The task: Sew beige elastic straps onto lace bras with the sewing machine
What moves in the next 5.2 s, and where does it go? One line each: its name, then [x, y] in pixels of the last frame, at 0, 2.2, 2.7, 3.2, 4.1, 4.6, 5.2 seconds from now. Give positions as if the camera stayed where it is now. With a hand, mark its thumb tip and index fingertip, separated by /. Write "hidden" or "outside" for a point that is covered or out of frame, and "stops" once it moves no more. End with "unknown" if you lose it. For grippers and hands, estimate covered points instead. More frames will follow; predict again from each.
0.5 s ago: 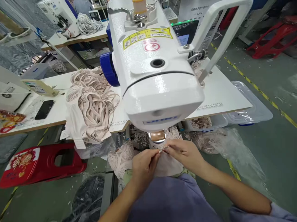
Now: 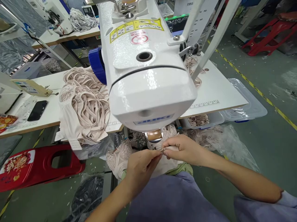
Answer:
beige lace bra: [166, 163] [171, 148] [175, 147] [167, 146] [147, 165] [148, 160] [155, 161]
beige elastic strap: [161, 149] hidden hidden hidden [140, 145] [141, 144] [145, 147]
left hand: [159, 154]/[161, 155] [151, 140]/[155, 137] [151, 139]/[155, 133] [147, 140]/[150, 136] [135, 151]/[134, 159] [138, 149]/[137, 152] [143, 147]/[148, 151]
right hand: [164, 152]/[164, 157] [160, 127]/[150, 124] [158, 125]/[150, 119] [159, 128]/[151, 120] [142, 146]/[143, 145] [144, 143]/[146, 145] [149, 148]/[146, 145]

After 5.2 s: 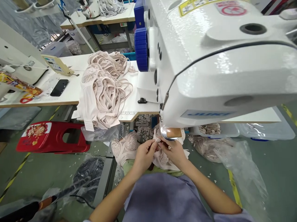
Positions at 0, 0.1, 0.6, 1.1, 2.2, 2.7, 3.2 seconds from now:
beige lace bra: [165, 158] [166, 158] [186, 153] [196, 149] [171, 154] [168, 152] [175, 152]
red and yellow scissors: hidden hidden [228, 91] [270, 104] [184, 163] [177, 157] [208, 123]
beige elastic strap: [157, 142] [158, 142] hidden hidden [161, 141] [159, 138] [155, 135]
left hand: [157, 142]/[159, 147] [157, 142]/[160, 147] [171, 139]/[168, 145] [197, 129]/[192, 128] [160, 139]/[157, 148] [159, 139]/[157, 147] [153, 139]/[158, 139]
right hand: [160, 144]/[157, 141] [160, 142]/[157, 139] [209, 99]/[205, 96] [251, 103]/[252, 95] [184, 167]/[178, 155] [179, 159]/[172, 151] [202, 116]/[201, 112]

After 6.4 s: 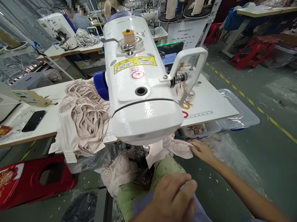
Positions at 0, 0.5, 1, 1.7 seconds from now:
beige lace bra: [171, 149] [164, 166] [163, 181] [159, 186]
beige elastic strap: hidden hidden [190, 91] [161, 162]
left hand: [191, 197]/[193, 181] [175, 191]/[162, 199] [158, 162]/[148, 176] [159, 171]/[154, 183]
right hand: [179, 154]/[175, 150] [178, 100]/[177, 103] [184, 93]/[187, 99] [159, 171]/[153, 175]

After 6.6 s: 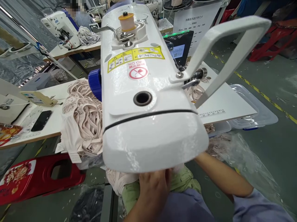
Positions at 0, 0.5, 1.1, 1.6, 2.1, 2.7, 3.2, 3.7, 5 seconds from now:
beige lace bra: [175, 171] [174, 166] [172, 161] [164, 162] [166, 159] [182, 179] [159, 192] [149, 181] hidden
beige elastic strap: hidden hidden hidden hidden hidden hidden [126, 177] [73, 178] hidden
left hand: [166, 162]/[164, 147] [167, 162]/[164, 147] [147, 155]/[144, 145] [156, 155]/[146, 150] [151, 155]/[141, 153] [157, 167]/[157, 168] [105, 158]/[107, 167] [31, 172]/[27, 180] unknown

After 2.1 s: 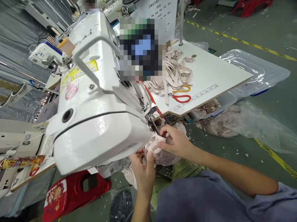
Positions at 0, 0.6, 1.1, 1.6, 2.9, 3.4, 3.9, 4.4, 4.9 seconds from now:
beige lace bra: [162, 150] [180, 164] [161, 181] [152, 174] hidden [171, 147] [161, 164] [151, 164] [153, 162]
beige elastic strap: hidden hidden [126, 175] [90, 187] hidden hidden hidden [159, 163] [163, 160]
left hand: [148, 151]/[141, 150] [154, 160]/[157, 160] [103, 164]/[108, 171] [55, 190]/[53, 197] unknown
right hand: [156, 142]/[162, 137] [170, 150]/[166, 149] [173, 167]/[179, 171] [181, 145]/[187, 141] unknown

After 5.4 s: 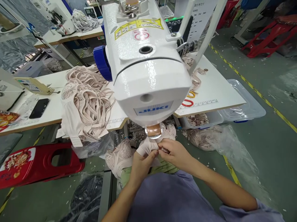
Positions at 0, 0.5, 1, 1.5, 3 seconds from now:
beige lace bra: [149, 147] [149, 143] [152, 145] [150, 146] [138, 136]
beige elastic strap: [160, 148] [165, 145] [167, 147] [167, 143] hidden
left hand: [158, 150]/[159, 149] [155, 148]/[156, 150] [160, 151]/[162, 149] [161, 146]/[158, 151] [151, 145]/[154, 133]
right hand: [160, 150]/[161, 155] [165, 146]/[164, 144] [166, 148]/[166, 147] [162, 146]/[162, 148] [161, 130]/[166, 131]

